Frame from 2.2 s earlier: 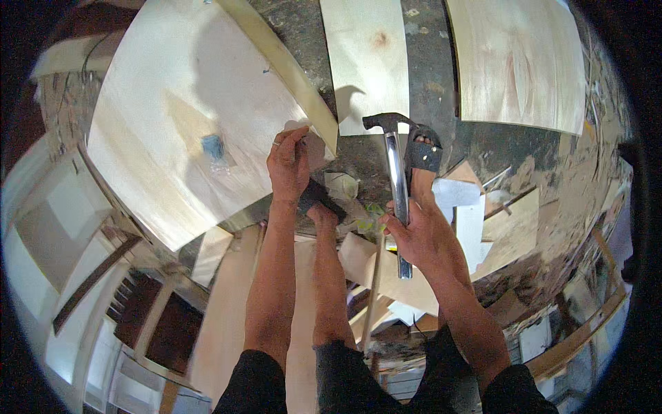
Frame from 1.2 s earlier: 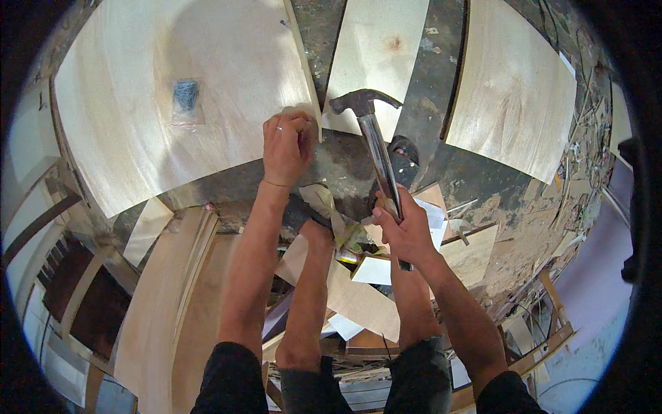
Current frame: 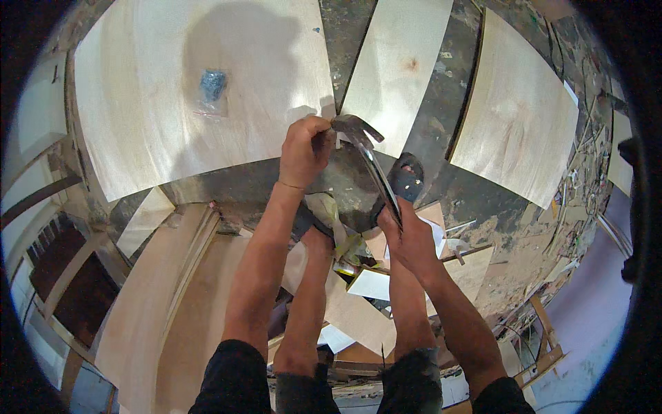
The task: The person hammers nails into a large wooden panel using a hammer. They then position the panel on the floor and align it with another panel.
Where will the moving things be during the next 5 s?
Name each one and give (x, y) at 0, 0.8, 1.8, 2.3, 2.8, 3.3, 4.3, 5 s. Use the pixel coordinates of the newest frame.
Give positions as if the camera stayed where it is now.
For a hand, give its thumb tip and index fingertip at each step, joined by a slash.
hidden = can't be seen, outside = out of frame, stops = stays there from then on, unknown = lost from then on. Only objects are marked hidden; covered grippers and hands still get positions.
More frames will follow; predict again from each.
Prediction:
claw hammer: (374, 166) (397, 162) (454, 234) (443, 306) (450, 325) (419, 368) (535, 317) (572, 242)
small plastic bag of nails: (212, 89) (212, 89) (213, 92) (236, 125) (251, 312) outside hidden (340, 379)
left hand: (331, 134)/(326, 125) (340, 143)/(304, 101) (247, 113)/(203, 101) (247, 129)/(233, 120) (253, 304)/(263, 277) outside (542, 309)/(537, 289) (314, 356)/(324, 346)
right hand: (386, 219)/(394, 201) (392, 212)/(401, 195) (450, 274)/(454, 267) (445, 325)/(445, 329) (436, 353)/(439, 350) (398, 382)/(397, 385) (527, 318)/(519, 324) (582, 269)/(577, 247)

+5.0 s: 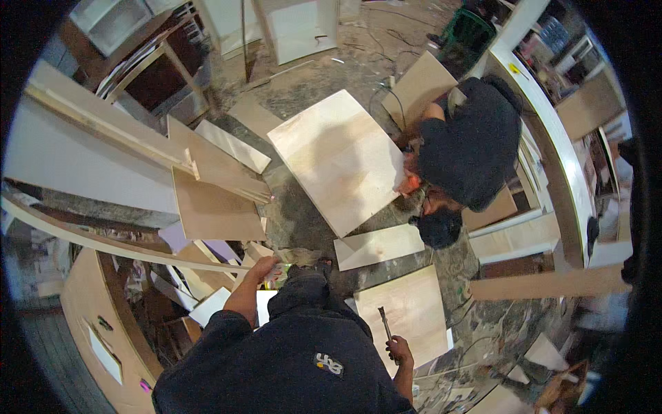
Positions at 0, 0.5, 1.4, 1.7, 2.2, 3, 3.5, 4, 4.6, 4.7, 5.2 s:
claw hammer: (386, 326) (363, 283) (397, 315) (368, 302) (350, 304) (359, 368) (449, 335) (530, 282) (555, 224) (562, 208) (568, 184)
small plastic bag of nails: (273, 275) hidden hidden hidden hidden hidden (469, 284) (541, 213) (537, 190) (542, 180) (556, 174)
left hand: (280, 258)/(281, 262) (287, 263)/(286, 262) (272, 314)/(269, 318) (249, 294)/(248, 302) (242, 293)/(244, 289) (336, 278)/(330, 272) (464, 291)/(458, 291) (541, 211)/(538, 214) (536, 197)/(532, 190) (542, 186)/(538, 178) (560, 178)/(561, 168)
right hand: (386, 342)/(388, 338) (372, 301)/(375, 298) (403, 330)/(403, 327) (377, 323)/(376, 319) (348, 320)/(353, 320) (338, 372)/(340, 371) (365, 347)/(364, 348) (512, 299)/(511, 300) (539, 250)/(541, 248) (548, 234)/(549, 231) (558, 199)/(560, 197)

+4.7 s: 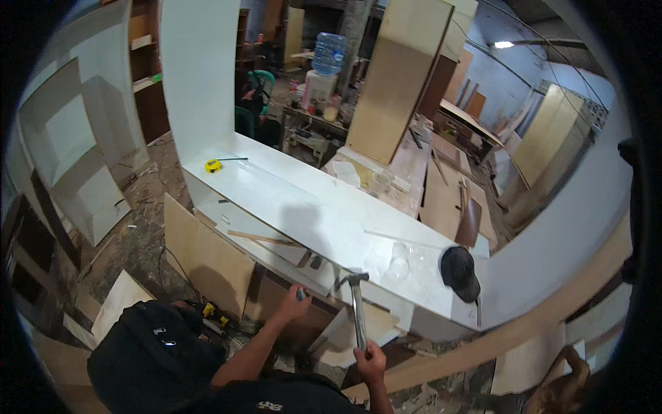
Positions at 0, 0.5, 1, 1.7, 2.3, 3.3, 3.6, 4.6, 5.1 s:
claw hammer: (358, 310) (366, 258) (368, 261) (368, 261) (368, 261) hidden hidden hidden hidden
small plastic bag of nails: (301, 294) (324, 269) (348, 243) (348, 243) (348, 243) hidden hidden hidden hidden
left hand: (311, 299)/(305, 287) (357, 252)/(354, 235) (328, 351)/(330, 343) (286, 375)/(292, 375) (259, 350)/(265, 351) (188, 253)/(192, 254) (177, 274)/(180, 280) (141, 284)/(146, 288) (119, 255)/(120, 259)
right hand: (355, 352)/(361, 343) (360, 288)/(371, 276) (359, 340)/(361, 330) (332, 354)/(335, 356) (308, 334)/(312, 334) (236, 200)/(236, 192) (243, 202)/(243, 193) (191, 226)/(194, 227) (158, 191)/(161, 195)

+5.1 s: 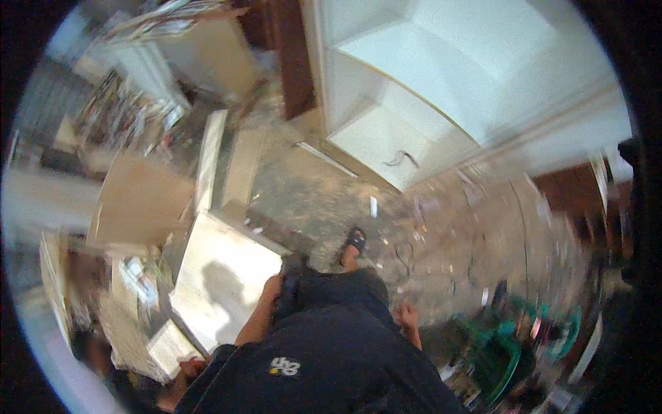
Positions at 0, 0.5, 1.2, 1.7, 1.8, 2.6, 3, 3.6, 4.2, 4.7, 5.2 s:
left hand: (281, 284)/(280, 282) (314, 278)/(317, 277) (435, 255)/(435, 255) (409, 297)/(410, 296) (410, 304)/(410, 304) (360, 351)/(361, 349) (341, 369)/(350, 369) (351, 388)/(356, 387) (322, 375)/(327, 371) (240, 396)/(243, 394) outside
right hand: (401, 304)/(397, 305) (429, 220)/(429, 222) (332, 169)/(335, 169) (338, 212)/(340, 210) (349, 217)/(350, 216) (318, 242)/(320, 235) (259, 251)/(262, 243) (219, 283)/(220, 278) (173, 286)/(177, 281) (154, 360)/(155, 356) (219, 344)/(221, 343)

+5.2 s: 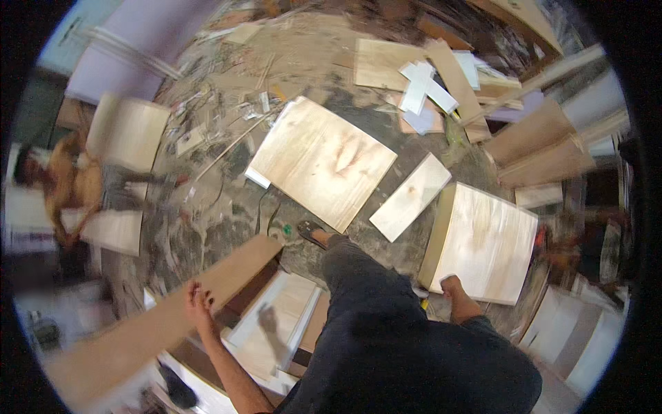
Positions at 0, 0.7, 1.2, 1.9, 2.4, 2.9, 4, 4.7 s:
large plywood panel with a knot: (323, 162) (323, 162) (323, 162) (320, 158) (321, 164) (333, 169) (382, 201) (391, 210)
narrow white board: (258, 178) (258, 178) (258, 178) (258, 178) (258, 178) (258, 178) (258, 178) (280, 141)
left hand: (199, 287)/(198, 280) (201, 180)/(202, 179) (186, 146)/(189, 146) (270, 136)/(269, 132) (278, 131)/(272, 131) (283, 139)/(279, 141) (335, 187)/(333, 191) (271, 151)/(258, 146)
right hand: (440, 288)/(443, 290) (340, 192)/(339, 195) (268, 244)/(268, 248) (290, 203)/(287, 209) (302, 205)/(300, 205) (316, 222)/(311, 217) (358, 268)/(367, 269) (338, 255)/(341, 252)

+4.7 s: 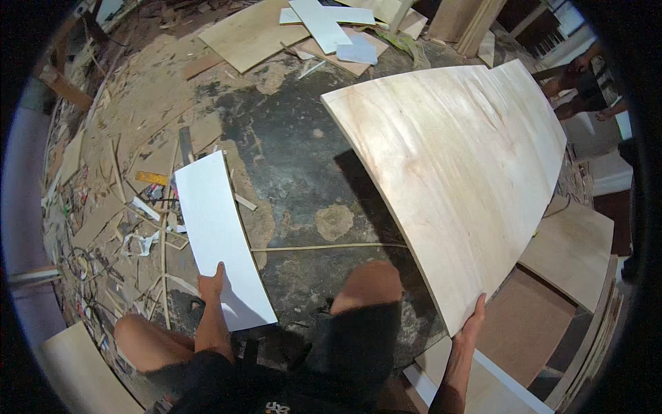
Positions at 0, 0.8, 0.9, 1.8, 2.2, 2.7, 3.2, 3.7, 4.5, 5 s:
large plywood panel with a knot: (455, 176) (436, 187) (438, 183) (442, 186) (433, 186) (434, 181) (443, 169) (443, 167) (450, 170) (448, 168)
narrow plywood board: (449, 138) (449, 138) (449, 138) (449, 138) (449, 138) (374, 255) (372, 257) (334, 215) (340, 217) (329, 194)
narrow white board: (219, 240) (338, 215) (342, 216) hidden hidden hidden hidden hidden hidden hidden
thin wooden strip: (326, 246) (326, 246) (326, 246) (326, 246) (313, 282) (378, 267) stops
left hand: (221, 266)/(199, 274) (344, 224)/(335, 228) (352, 225)/(343, 229) (351, 253)/(349, 227) (346, 327)/(355, 323) (393, 228)/(403, 212) (383, 209)/(391, 193) (372, 222)/(387, 203) (362, 258)/(370, 242) (355, 203)/(353, 195)
right hand: (486, 294)/(471, 286) (469, 289)/(451, 280) (469, 289)/(451, 280) (471, 289)/(454, 279) (472, 284)/(456, 276) (473, 278)/(457, 270) (473, 281)/(458, 273) (470, 281)/(453, 273) (476, 279)/(455, 271) (468, 279)/(447, 268)

